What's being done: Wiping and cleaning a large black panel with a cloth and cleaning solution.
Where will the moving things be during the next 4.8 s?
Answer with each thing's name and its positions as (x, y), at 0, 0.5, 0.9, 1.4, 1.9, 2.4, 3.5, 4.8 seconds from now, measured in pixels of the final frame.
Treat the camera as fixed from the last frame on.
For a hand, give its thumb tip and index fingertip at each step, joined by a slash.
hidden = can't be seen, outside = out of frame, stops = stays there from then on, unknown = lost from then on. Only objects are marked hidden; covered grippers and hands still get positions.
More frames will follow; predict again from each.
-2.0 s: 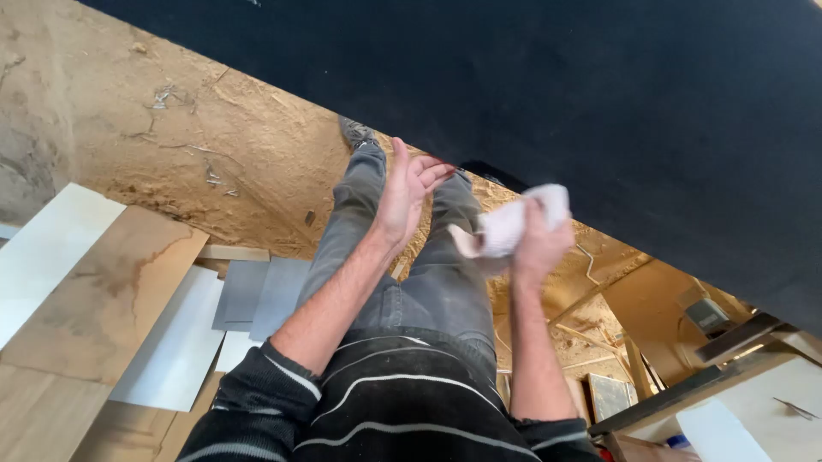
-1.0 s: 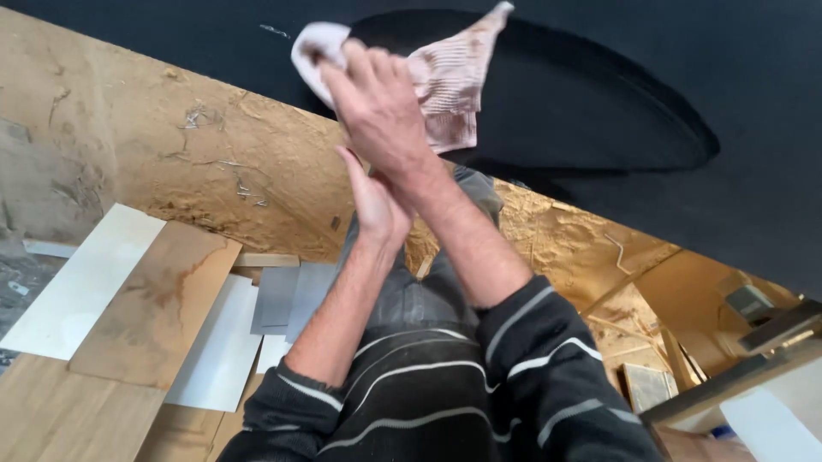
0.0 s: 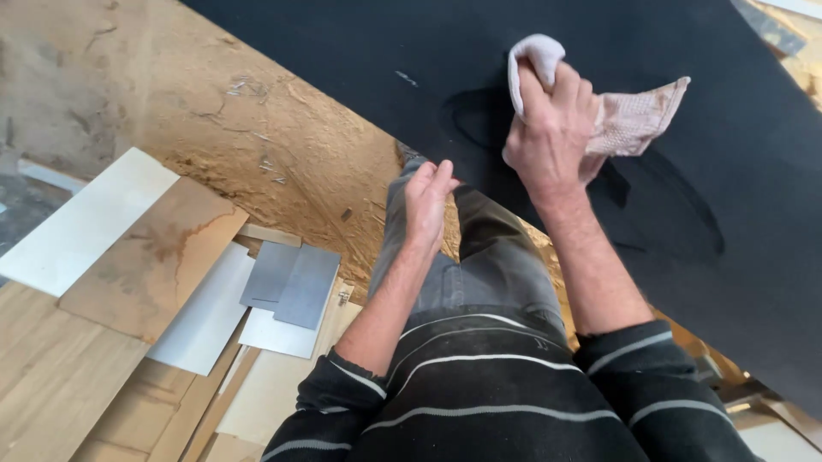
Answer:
stained pale pink cloth: (606, 113) (605, 141) (599, 103) (554, 136) (516, 140) (480, 87) (455, 68) hidden
left hand: (447, 162)/(453, 172) (449, 161)/(457, 166) (452, 165)/(459, 173) (444, 165)/(449, 175) (445, 166)/(452, 160) (446, 163)/(449, 158) (445, 168)/(444, 164) (401, 146)/(413, 146)
right hand: (532, 107)/(522, 66) (538, 128)/(527, 91) (529, 100)/(510, 62) (479, 156)/(457, 141) (441, 152)/(420, 127) (425, 114)/(395, 91) (403, 116)/(384, 98) unknown

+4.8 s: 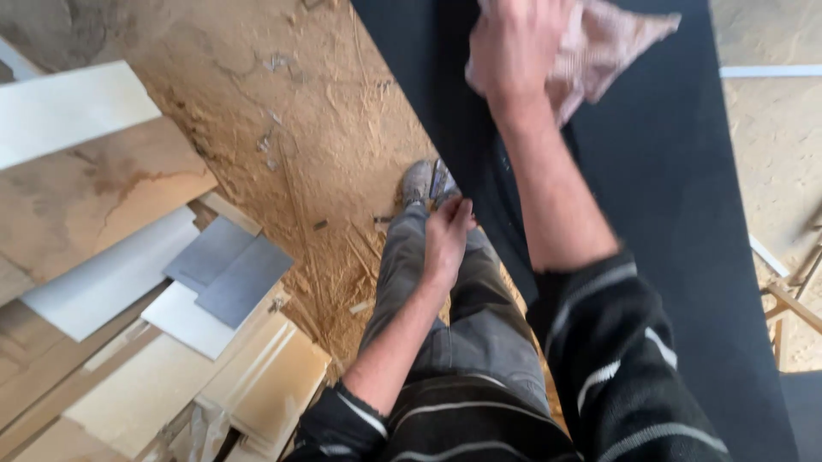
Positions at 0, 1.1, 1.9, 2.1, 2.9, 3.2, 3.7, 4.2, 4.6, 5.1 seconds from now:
stained pale pink cloth: hidden (612, 59) (486, 43) (527, 149) (490, 70) (625, 294) (596, 203) (637, 338) (552, 148) (568, 264)
left hand: (467, 198)/(474, 202) (473, 192)/(476, 198) (467, 197)/(472, 201) (468, 196)/(473, 195) (465, 196)/(473, 199) (455, 197)/(465, 192) (460, 187)/(466, 194) (459, 180)/(459, 194) (453, 179)/(454, 185) (462, 162)/(461, 163)

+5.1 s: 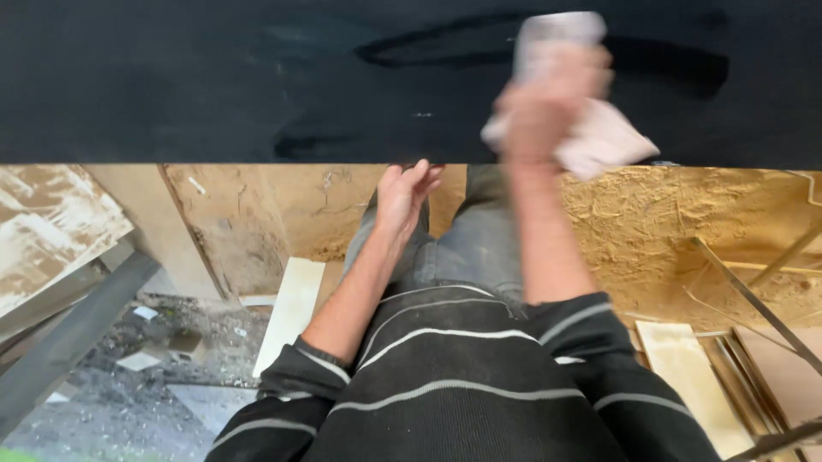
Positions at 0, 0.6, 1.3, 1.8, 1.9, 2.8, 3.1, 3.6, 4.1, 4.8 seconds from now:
stained pale pink cloth: (584, 115) (550, 112) (545, 114) (550, 115) (568, 122) (655, 90) (788, 144) (538, 154) (812, 215) (719, 151)
left hand: (419, 152)/(425, 149) (414, 148)/(423, 160) (419, 149)/(428, 167) (423, 149)/(428, 163) (419, 148)/(426, 159) (415, 148)/(419, 161) (413, 149)/(415, 167) (416, 150)/(421, 164) (421, 152)/(419, 165) (423, 151)/(426, 160)
right hand: (581, 73)/(595, 37) (513, 51)/(521, 29) (511, 56)/(518, 32) (519, 54)/(524, 37) (521, 55)/(528, 37) (644, 38)/(650, 11) (805, 93)/outside (512, 139)/(515, 124) outside (674, 125)/(677, 108)

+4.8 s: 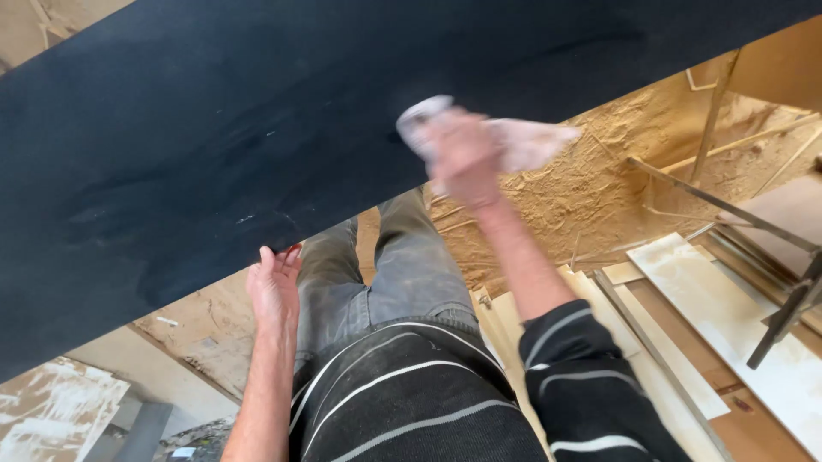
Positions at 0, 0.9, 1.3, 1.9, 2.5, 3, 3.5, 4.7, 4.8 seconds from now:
stained pale pink cloth: (498, 139) (463, 139) (273, 228) (265, 247) (154, 221) (259, 251) (136, 218) (194, 192) (203, 170)
left hand: (264, 246)/(275, 250) (264, 250)/(276, 253) (248, 260)/(273, 253) (210, 279)/(231, 265) (123, 354)/(161, 299) (135, 330)/(165, 292) (152, 302)/(166, 304) (137, 310)/(146, 313) (132, 313)/(140, 315)
right hand: (451, 133)/(443, 119) (441, 126)/(433, 109) (242, 268)/(208, 262) (238, 280)/(211, 278) (122, 237)/(83, 220) (241, 272)/(210, 271) (110, 238)/(82, 245) (169, 207)/(140, 206) (156, 156)/(125, 145)

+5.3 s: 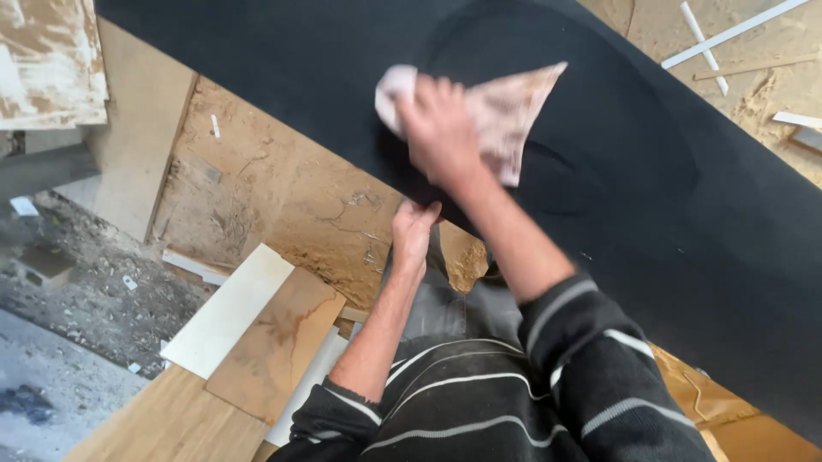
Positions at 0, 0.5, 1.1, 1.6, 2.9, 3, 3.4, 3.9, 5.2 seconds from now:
stained pale pink cloth: (485, 115) (601, 214) (574, 284) (575, 348) outside outside outside outside outside
left hand: (436, 198)/(432, 199) (378, 166)/(381, 178) (357, 151)/(367, 176) (362, 158)/(379, 164) outside outside outside outside outside
right hand: (419, 108)/(410, 88) (580, 166)/(592, 147) (542, 248)/(554, 237) (613, 360)/(622, 363) outside outside outside outside outside

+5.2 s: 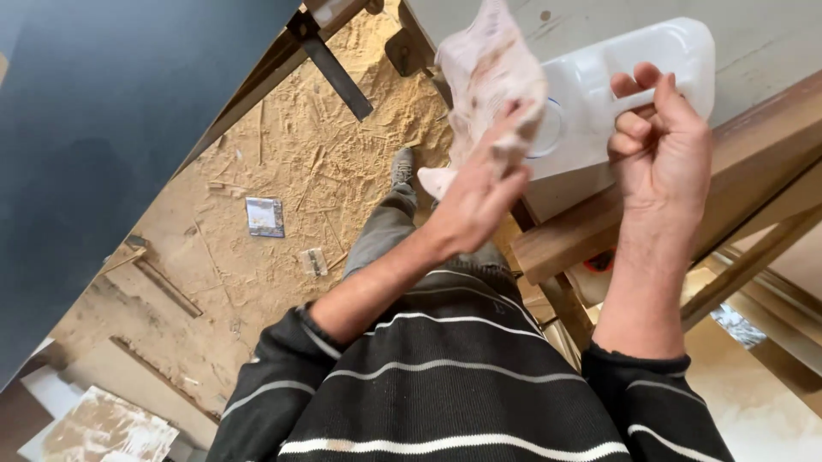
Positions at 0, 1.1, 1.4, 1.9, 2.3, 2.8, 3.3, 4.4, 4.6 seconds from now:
stained pale pink cloth: (485, 92) (418, 117) (450, 96) (466, 104) (480, 112) (417, 213) (185, 284) (11, 309) outside
translucent white plastic jug: (614, 96) (552, 123) (560, 118) (612, 95) (631, 100) (313, 207) (235, 277) hidden hidden
left hand: (522, 163)/(509, 108) (506, 174)/(494, 102) (510, 171)/(498, 101) (546, 154)/(535, 81) (583, 139)/(579, 73) (413, 224)/(454, 142) (129, 284)/(167, 255) (29, 317)/(40, 304) (18, 311)/(7, 301)
right hand: (675, 71)/(646, 68) (582, 114)/(564, 120) (584, 106)/(566, 115) (626, 85)/(609, 93) (656, 77)/(649, 74) (394, 189)/(413, 132) (201, 273)/(194, 268) (5, 324)/outside outside

